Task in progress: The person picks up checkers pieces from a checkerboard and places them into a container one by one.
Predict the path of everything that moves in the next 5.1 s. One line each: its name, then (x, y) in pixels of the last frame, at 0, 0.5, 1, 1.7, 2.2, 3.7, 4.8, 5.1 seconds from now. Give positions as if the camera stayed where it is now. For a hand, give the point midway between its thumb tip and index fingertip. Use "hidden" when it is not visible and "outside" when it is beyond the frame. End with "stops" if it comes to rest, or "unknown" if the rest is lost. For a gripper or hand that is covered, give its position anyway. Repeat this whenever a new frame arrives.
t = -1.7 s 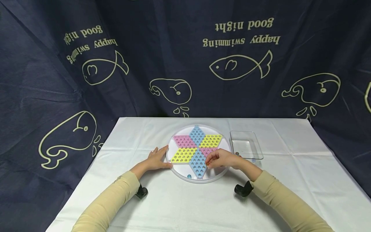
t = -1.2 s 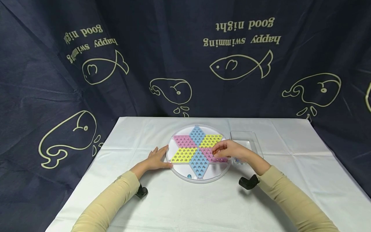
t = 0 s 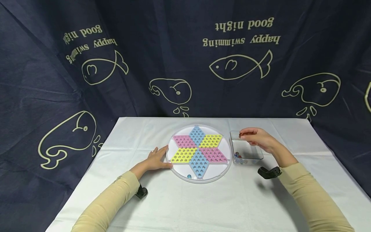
red-orange glass marble: (241, 135) (248, 134) (255, 133) (247, 151) (247, 151) hidden hidden hidden
right hand: (243, 136) (251, 134) (258, 134) (261, 136) (258, 136) (218, 145) (195, 167) (193, 171)

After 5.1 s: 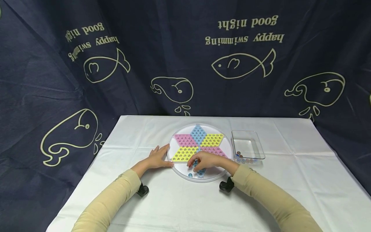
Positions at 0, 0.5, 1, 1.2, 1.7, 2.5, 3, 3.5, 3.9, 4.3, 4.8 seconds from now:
blue glass marble: (190, 175) (190, 175) (190, 175) (191, 176) (191, 174) (190, 167) (190, 159) (195, 152) (201, 146) (211, 139) (223, 133)
right hand: (194, 170) (194, 175) (196, 178) (196, 178) (195, 177) (194, 170) (193, 163) (197, 155) (204, 149) (214, 141) (225, 135)

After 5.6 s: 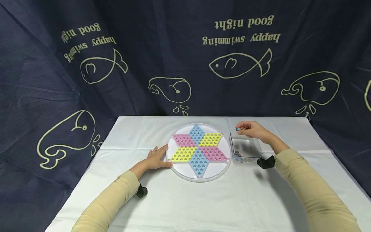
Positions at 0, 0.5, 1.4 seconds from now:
blue glass marble: (238, 130) (245, 128) (240, 147)
right hand: (240, 131) (247, 130) (255, 133)

